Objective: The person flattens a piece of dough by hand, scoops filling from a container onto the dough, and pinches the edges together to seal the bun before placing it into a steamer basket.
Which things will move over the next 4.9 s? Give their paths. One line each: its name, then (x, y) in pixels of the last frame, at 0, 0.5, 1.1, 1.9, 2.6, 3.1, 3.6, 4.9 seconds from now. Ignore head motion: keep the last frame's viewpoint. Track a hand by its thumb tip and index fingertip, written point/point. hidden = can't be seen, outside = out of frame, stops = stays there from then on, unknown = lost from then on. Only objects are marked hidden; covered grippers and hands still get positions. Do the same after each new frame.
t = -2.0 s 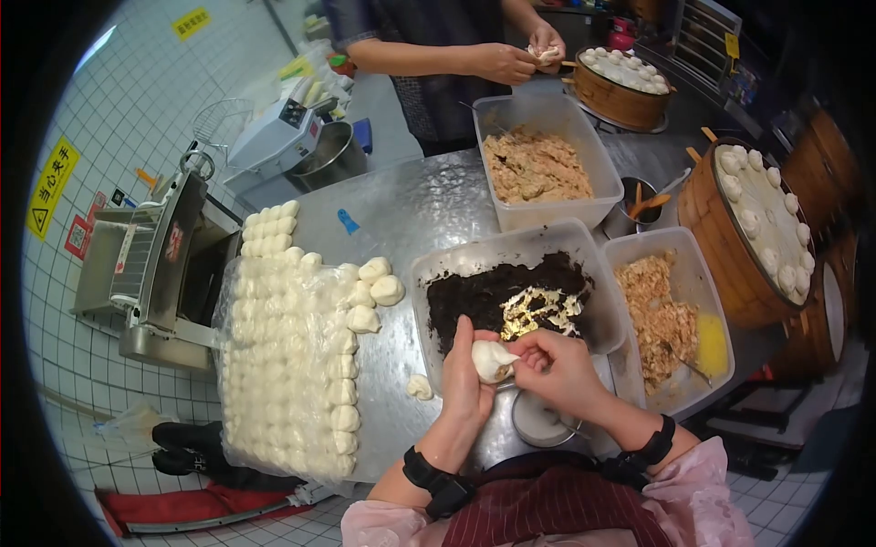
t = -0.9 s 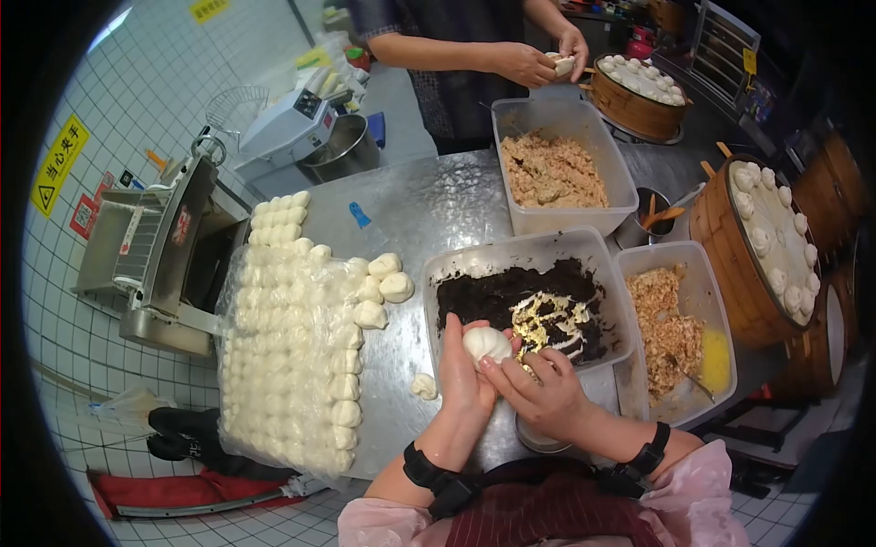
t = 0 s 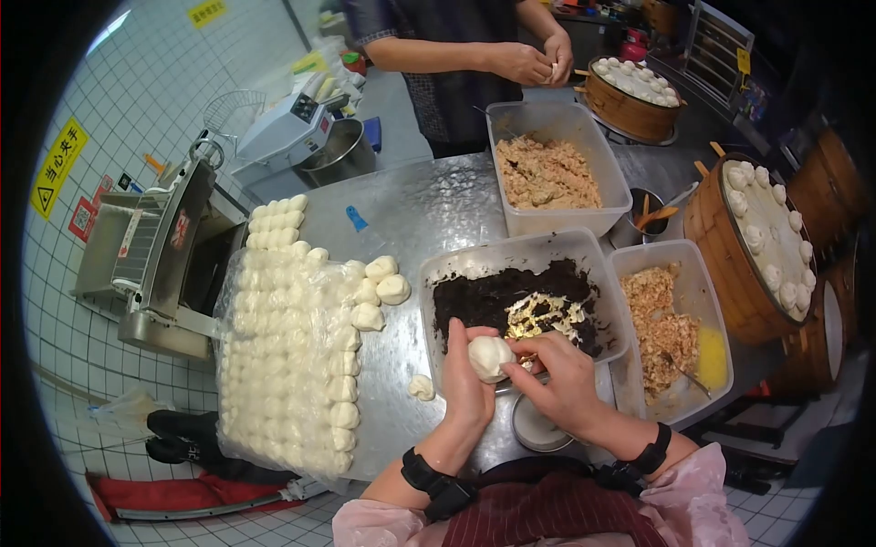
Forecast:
pleated white bun: (490, 358) (494, 357) (504, 364) (501, 361) (501, 357) (499, 356) (505, 363) (505, 371)
left hand: (451, 324)/(488, 333) (460, 323)/(497, 335) (466, 327)/(505, 335) (469, 334)/(504, 338) (467, 336)/(502, 335) (468, 337)/(504, 334) (473, 338)/(511, 337) (468, 369)/(491, 323)
right hand: (517, 366)/(520, 348) (512, 381)/(505, 363) (512, 363)/(510, 322) (527, 376)/(531, 365) (526, 395)/(509, 377) (521, 393)/(510, 373) (512, 397)/(507, 362) (515, 400)/(515, 340)

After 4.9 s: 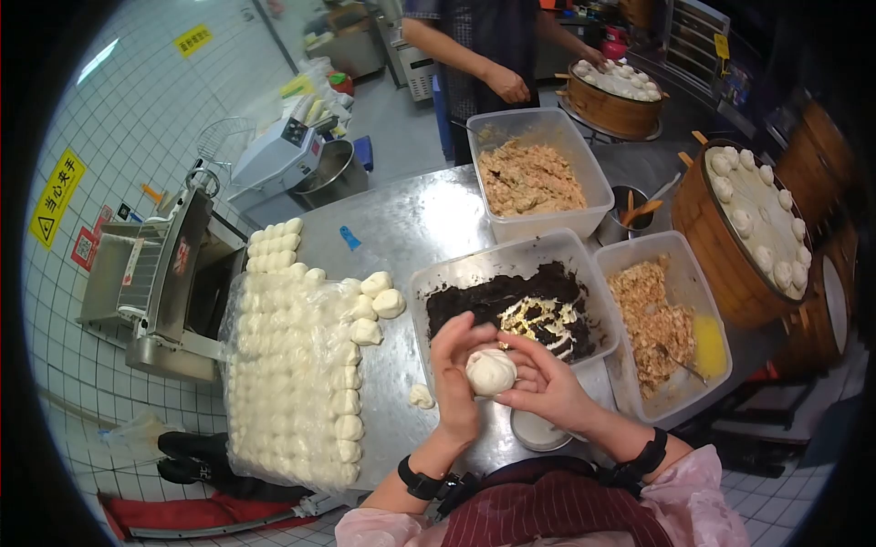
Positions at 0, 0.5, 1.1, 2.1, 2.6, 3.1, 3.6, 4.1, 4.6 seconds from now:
pleated white bun: (490, 372) (481, 381) (468, 408) (404, 416) (403, 406) (469, 398) (693, 331) (834, 259) (769, 174)
left hand: (452, 371)/(472, 327) (450, 349)/(499, 349) (456, 362)/(490, 372) (396, 378)/(437, 394) (396, 375)/(431, 389) (444, 355)/(484, 365) (570, 308)/(610, 319) (717, 256)/(723, 279) (638, 270)/(648, 283)
right hand: (503, 400)/(500, 342) (516, 390)/(514, 353) (505, 405)/(509, 396) (448, 348)/(443, 339) (435, 349)/(426, 345) (520, 395)/(496, 378) (657, 377)/(663, 334) (759, 296)/(752, 260) (742, 185)/(746, 173)

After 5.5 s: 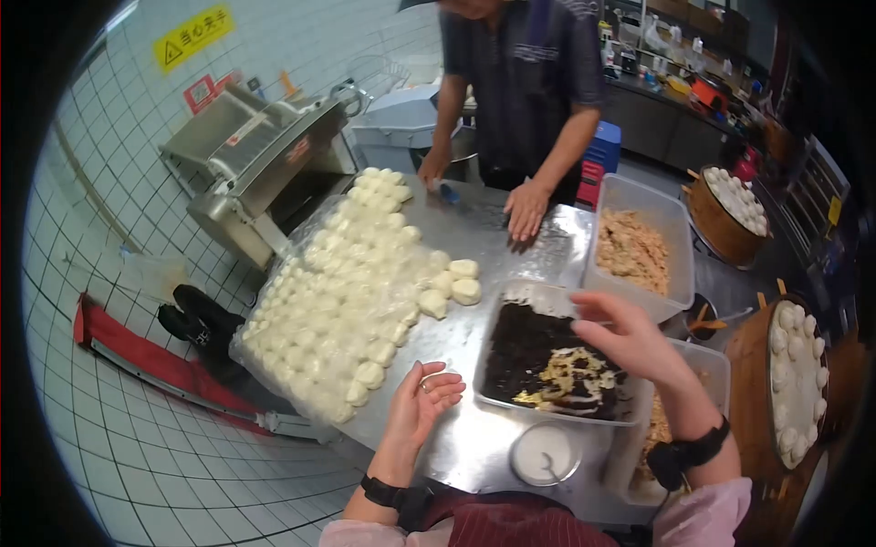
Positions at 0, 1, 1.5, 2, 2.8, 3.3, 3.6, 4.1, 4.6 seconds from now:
white dough piece: (465, 291) (415, 319) (401, 415) (400, 413) (408, 410) (467, 430) (570, 449) (640, 455) (637, 453)
metal fork: (679, 468) (679, 468) (679, 468) (679, 468) (679, 468) (679, 468) (679, 460) (682, 432) (669, 452)
left hand: (415, 365)/(442, 368) (381, 353)/(402, 358) (378, 394)/(396, 405) (383, 391)/(400, 404) (382, 384)/(387, 388) (445, 392)/(491, 409) (581, 446)/(585, 433) (647, 448)/(645, 440) (643, 444)/(642, 438)
right hand: (582, 327)/(578, 300) (403, 319)/(423, 316) (399, 402)/(410, 401) (395, 421)/(397, 386) (416, 402)/(426, 399) (541, 428)/(550, 407) (679, 477)/(681, 474) (683, 465)/(683, 461) (677, 472)/(670, 468)

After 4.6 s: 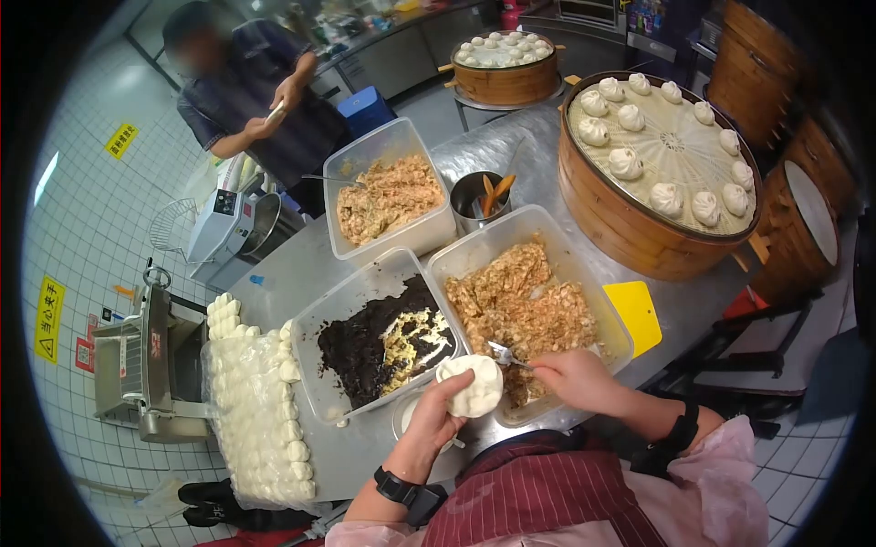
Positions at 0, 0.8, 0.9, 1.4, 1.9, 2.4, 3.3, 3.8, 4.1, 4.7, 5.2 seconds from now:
white dough piece: (471, 384) (429, 351) (431, 357) (448, 367) (460, 344) (463, 341) (439, 379) (419, 392) (431, 393) (434, 376) (401, 386)
metal fork: (512, 358) (524, 341) (519, 339) (505, 346) (513, 344) (517, 341) (532, 343) (507, 355) (491, 372) (458, 394) (543, 370)
left hand: (467, 374)/(476, 363) (444, 348)/(431, 331) (446, 355)/(433, 337) (463, 368)/(453, 347) (475, 338)/(468, 321) (483, 343)/(471, 317) (444, 371)/(455, 356) (419, 383)/(432, 371) (431, 383)/(441, 369) (444, 372)/(449, 353) (398, 388)/(411, 362)
right hand: (541, 370)/(537, 367) (562, 368)/(558, 358) (554, 364)/(551, 357) (543, 368)/(537, 358) (565, 371)/(557, 356) (565, 370)/(557, 356) (572, 376)/(570, 365) (540, 379)/(542, 374) (523, 398)/(530, 396) (509, 425)/(505, 411) (564, 379)/(565, 378)

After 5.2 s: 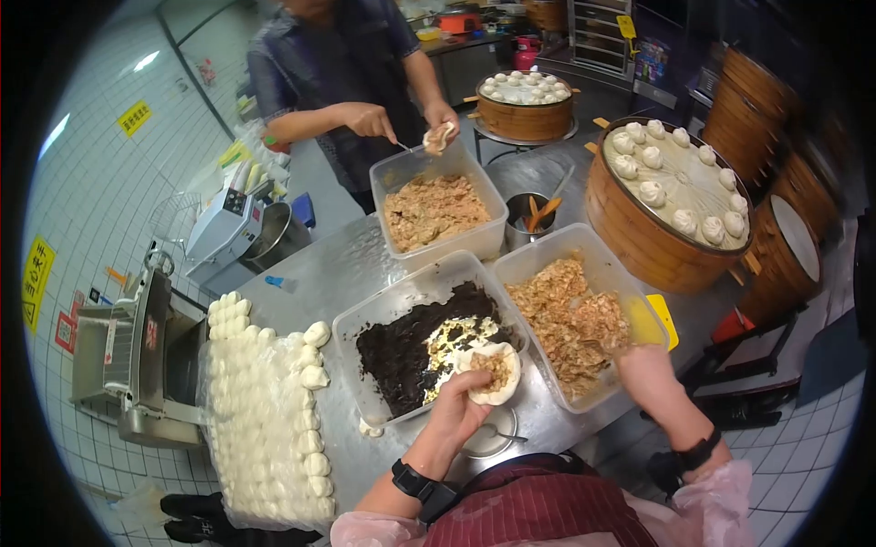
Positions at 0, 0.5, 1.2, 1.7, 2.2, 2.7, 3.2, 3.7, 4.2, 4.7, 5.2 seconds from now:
white dough piece: (489, 372) (377, 421) (344, 406) (341, 395) (376, 392) (362, 433) (410, 472) (452, 451) (456, 449) (467, 435) (460, 442)
metal paste spoon: hidden (425, 348) (433, 342) (416, 353) (395, 403) hidden hidden hidden hidden hidden hidden
small metal sugar spoon: (505, 435) (505, 435) (505, 435) (505, 435) (505, 435) (502, 431) (498, 427) (501, 413) (509, 416) (509, 406) (504, 414)
left hand: (489, 373)/(497, 349) (375, 415)/(377, 398) (322, 393)/(339, 385) (328, 391)/(342, 375) (395, 395)/(374, 375) (367, 431)/(366, 410) (402, 460)/(413, 452) (441, 434)/(456, 430) (437, 430)/(460, 426) (448, 413)/(472, 410) (440, 418)/(465, 414)
right hand: (625, 360)/(625, 360) (442, 346)/(420, 319) (445, 342)/(449, 342) (437, 355)/(439, 351) (433, 408)/(438, 406) (404, 376)/(407, 375) (487, 436)/(489, 428) (512, 428)/(509, 419) (523, 422)/(515, 424) (521, 414)/(512, 414) (516, 423)/(508, 423)

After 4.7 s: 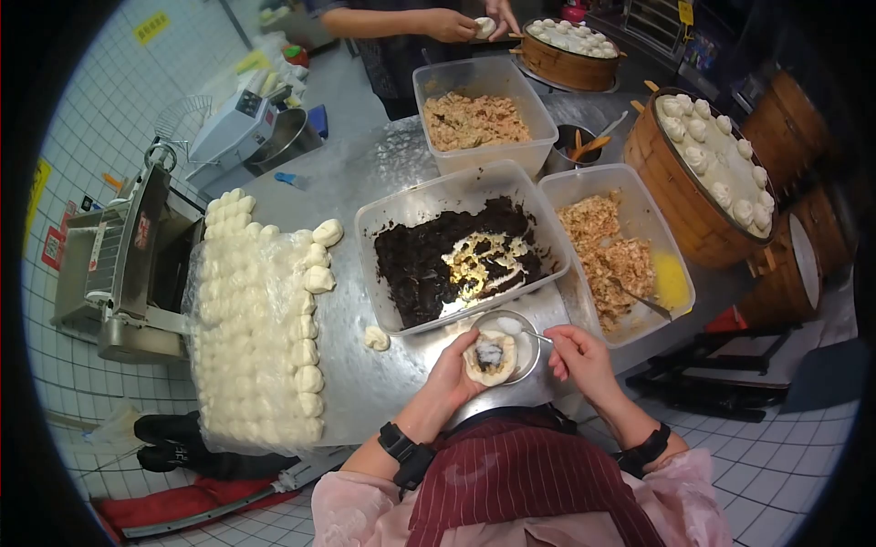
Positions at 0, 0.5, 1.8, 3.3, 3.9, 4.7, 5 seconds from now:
white dough piece: (490, 357) (483, 363) (475, 340) (459, 332) (468, 280) (481, 248) (472, 247)
small metal sugar spoon: (530, 334) (524, 341) hidden hidden hidden (558, 331) (558, 331)
left hand: (473, 329)/(498, 329) (466, 333)/(491, 332) (481, 331)/(487, 315) (439, 303)/(477, 303) (453, 250)/(488, 242) (465, 230)/(496, 214) (452, 223)/(488, 216)
right hand: (555, 339)/(545, 337) (552, 347)/(541, 346) (509, 337)/(510, 324) (483, 307)/(478, 304) (533, 292)/(522, 290) (504, 281)/(497, 274) (505, 270)/(500, 258)

